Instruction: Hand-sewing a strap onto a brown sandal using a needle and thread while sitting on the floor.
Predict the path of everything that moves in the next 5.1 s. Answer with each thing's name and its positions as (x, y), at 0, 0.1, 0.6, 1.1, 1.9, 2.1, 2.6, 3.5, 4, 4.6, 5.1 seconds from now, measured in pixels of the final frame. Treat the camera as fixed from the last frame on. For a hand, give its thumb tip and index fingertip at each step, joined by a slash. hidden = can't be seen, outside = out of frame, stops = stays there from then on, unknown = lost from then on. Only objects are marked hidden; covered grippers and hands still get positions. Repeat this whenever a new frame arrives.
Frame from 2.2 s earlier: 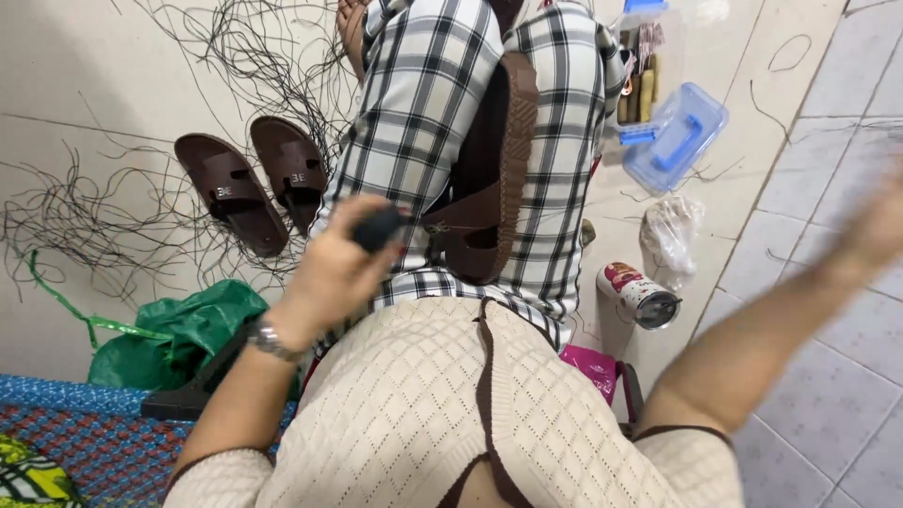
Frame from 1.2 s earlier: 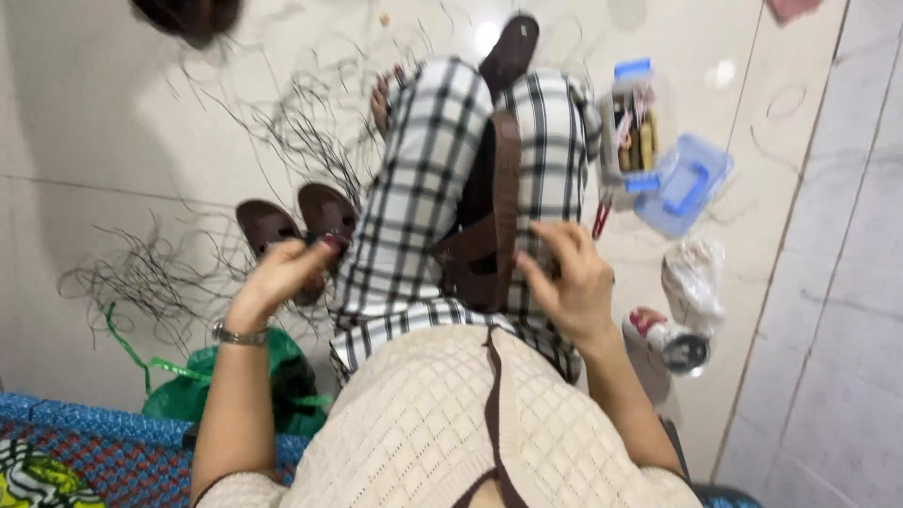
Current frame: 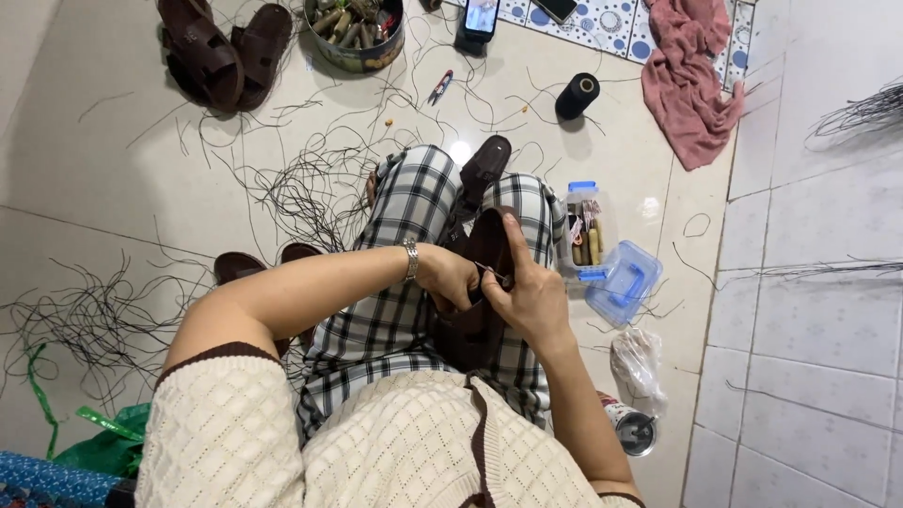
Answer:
brown sandal being stitched: (477, 289) (475, 290) (473, 290) (474, 280) (483, 278) (484, 276) (478, 271) (477, 254) (479, 267) (479, 259) (479, 259)
wooden-handled sewing awl: (501, 279) (499, 279) (497, 277) (537, 334) (533, 332) (533, 333) (545, 320) hidden hidden (527, 333) (548, 342)
dark sewing thread: hidden hidden hidden (415, 304) hidden hidden hidden hidden hidden (449, 287) (516, 310)
left hand: (464, 314)/(462, 313) (458, 313)/(457, 314) (327, 164)/(327, 164) (244, 197)/(225, 158) (461, 326)/(445, 320) (466, 326)/(453, 321) (475, 328)/(440, 332) (435, 307)/(433, 316) (436, 316)/(422, 321) (424, 286)/(436, 275) (412, 282)/(416, 273)
right hand: (492, 274)/(509, 214) (489, 273)/(506, 213) (486, 272)/(503, 212) (534, 333)/(519, 305) (529, 340)/(499, 320) (533, 342)/(500, 318) (516, 339)/(496, 325) (503, 340)/(473, 298) (542, 376)/(526, 326) (522, 321)/(513, 311) (554, 326)/(541, 321)

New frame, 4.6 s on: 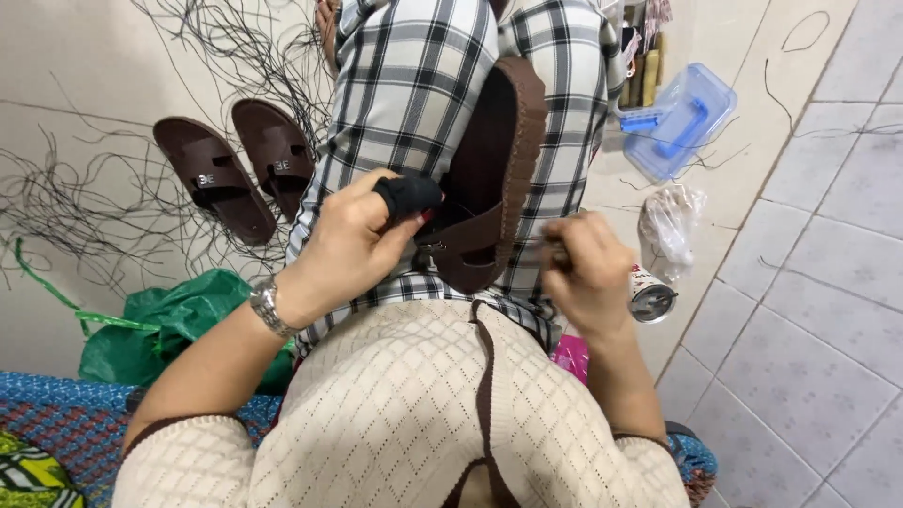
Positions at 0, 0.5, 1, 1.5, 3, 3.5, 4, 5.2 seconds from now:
brown sandal being stitched: (494, 176) (494, 176) (494, 176) (494, 176) (511, 182) (509, 180) (499, 177) (533, 180)
wooden-handled sewing awl: (560, 255) (588, 250) (577, 262) (564, 276) (539, 233) (533, 232) (511, 242) (528, 263)
dark sewing thread: (454, 209) (546, 223) hidden hidden (464, 217) (464, 216) (456, 218) (451, 220)
left hand: (418, 220)/(434, 205) (402, 206)/(405, 195) (388, 230)/(376, 231) (454, 189)/(446, 238) (490, 273)/(483, 285) (483, 270)/(476, 285) (475, 273)/(469, 289) (436, 262)/(430, 276)
right hand: (553, 236)/(542, 229) (594, 227)/(577, 223) (890, 284)/(889, 279) (523, 259)/(523, 261) (566, 243)/(528, 234) (556, 241)/(525, 235) (535, 244)/(506, 238) (580, 161)/(591, 77)

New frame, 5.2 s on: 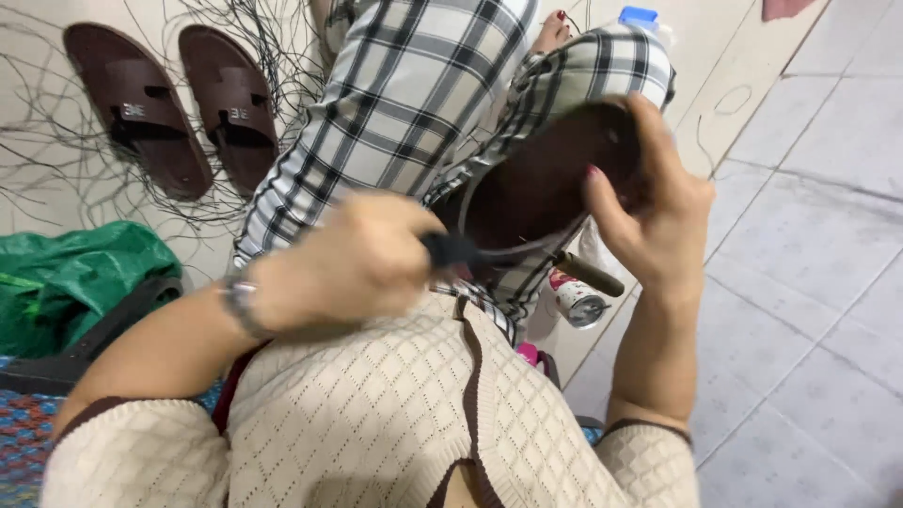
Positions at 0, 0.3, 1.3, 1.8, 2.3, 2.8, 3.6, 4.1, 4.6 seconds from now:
brown sandal being stitched: (543, 183) (498, 183) (516, 180) (500, 177) (499, 171) (505, 173) stops
wooden-handled sewing awl: (586, 272) (586, 272) (588, 272) (558, 264) (546, 237) (529, 228) (525, 242) (528, 242) (534, 243)
dark sewing thread: (464, 209) hidden hidden hidden (437, 207) (458, 211) (449, 209) (449, 218) hidden
left hand: (441, 251)/(430, 265) (433, 160)/(417, 156) (538, 172)/(492, 164) (440, 253)/(389, 253) (465, 264)/(441, 269) (473, 255)/(457, 279) (462, 259)/(447, 277) (391, 194)/(376, 213) (441, 264)/(471, 255)
right hand: (599, 175)/(636, 95) (526, 168)/(580, 73) (591, 298)/(551, 247) (545, 275)/(515, 249) (549, 259)/(511, 228) (550, 250)/(511, 231) (522, 243)/(497, 226) (522, 253)/(527, 252) (518, 256)/(521, 242)

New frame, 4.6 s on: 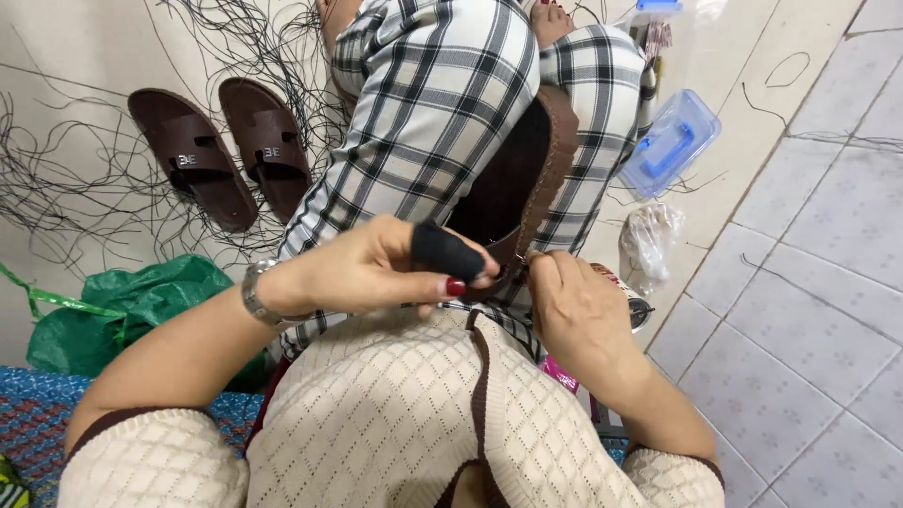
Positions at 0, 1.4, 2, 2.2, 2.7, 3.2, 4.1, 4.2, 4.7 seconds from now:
wooden-handled sewing awl: (538, 262) (572, 258) (584, 286) (601, 310) (675, 267) (672, 258) (730, 291) (819, 305) (566, 315)
dark sewing thread: hidden (495, 231) (491, 232) (562, 274) (576, 246) (569, 250) (624, 264) (720, 277) (458, 291)
left hand: (449, 288)/(476, 278) (459, 231)/(444, 240) (441, 226)/(446, 221) (442, 225)/(445, 219) (384, 204)/(385, 199) (427, 251)/(443, 213) (437, 240)/(439, 229) (436, 242)/(440, 229) (385, 313)/(382, 307)
right hand: (532, 271)/(534, 257) (575, 265)/(541, 245) (547, 296)/(546, 288) (576, 315)/(566, 307) (670, 269)/(668, 263) (664, 247)/(692, 222) (677, 265)/(692, 261) (797, 278)/(814, 265) (532, 299)/(527, 303)

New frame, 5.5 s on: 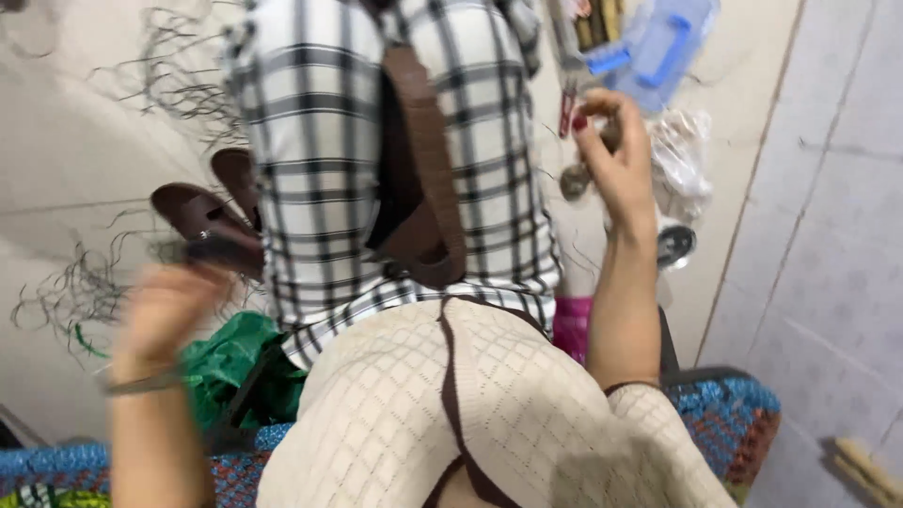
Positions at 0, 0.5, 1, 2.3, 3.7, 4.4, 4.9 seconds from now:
brown sandal being stitched: (418, 169) (418, 169) (429, 182) (440, 169) (413, 187) stops
wooden-handled sewing awl: (610, 134) (577, 200) (523, 240) (482, 241) (505, 283) outside (548, 243)
dark sewing thread: hidden hidden hidden hidden (388, 228) (621, 213) (484, 233)
left hand: (219, 296)/(219, 292) (169, 254)/(142, 235) (413, 276)/(396, 237) (397, 283)/(398, 280) (351, 238)/(358, 233) (158, 236)/(137, 217) (360, 279)/(326, 296)
right hand: (579, 136)/(579, 129) (571, 204)/(576, 193) (513, 258)/(479, 235) (488, 247)/(445, 213) (470, 287)/(465, 275) (884, 206)/outside (517, 246)/(507, 210)

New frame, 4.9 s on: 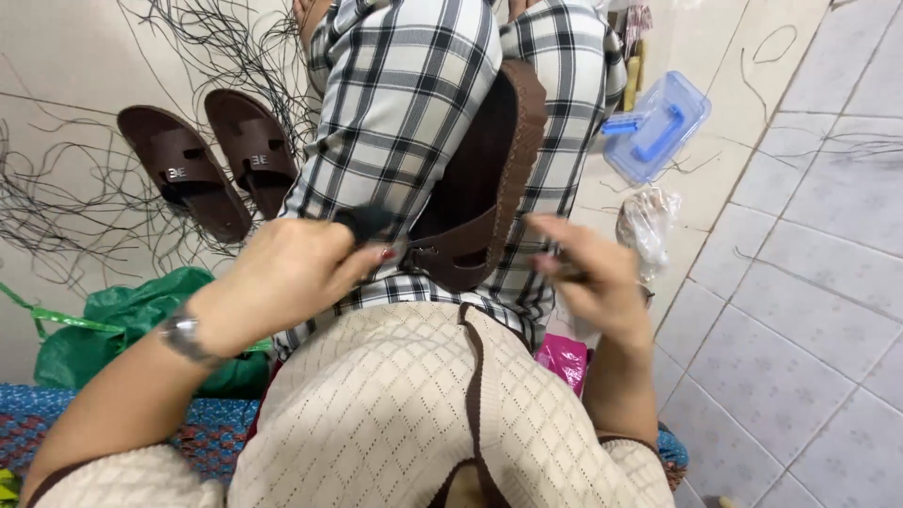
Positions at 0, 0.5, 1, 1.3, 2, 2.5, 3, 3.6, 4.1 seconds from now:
wooden-handled sewing awl: (567, 265) (585, 244) (598, 212) (545, 252) (540, 242) (544, 230) (539, 230) (511, 244) (511, 238)
dark sewing thread: (515, 243) (525, 252) (522, 220) (493, 219) (426, 217) (446, 215) (440, 218) (429, 216) (442, 230)
left hand: (382, 260)/(334, 270) (416, 238)/(359, 241) (237, 221)/(199, 259) (418, 271)/(406, 241) (460, 269)/(451, 275) (466, 257)/(463, 277) (464, 262)/(456, 280) (449, 262)/(451, 272) (407, 285)/(406, 287)
right hand: (534, 261)/(537, 226) (567, 251)/(562, 256) (570, 208)/(570, 192) (530, 258)/(500, 231) (541, 258)/(503, 207) (547, 238)/(506, 227) (544, 239)/(502, 231) (510, 235)/(490, 221) (512, 245)/(511, 238)

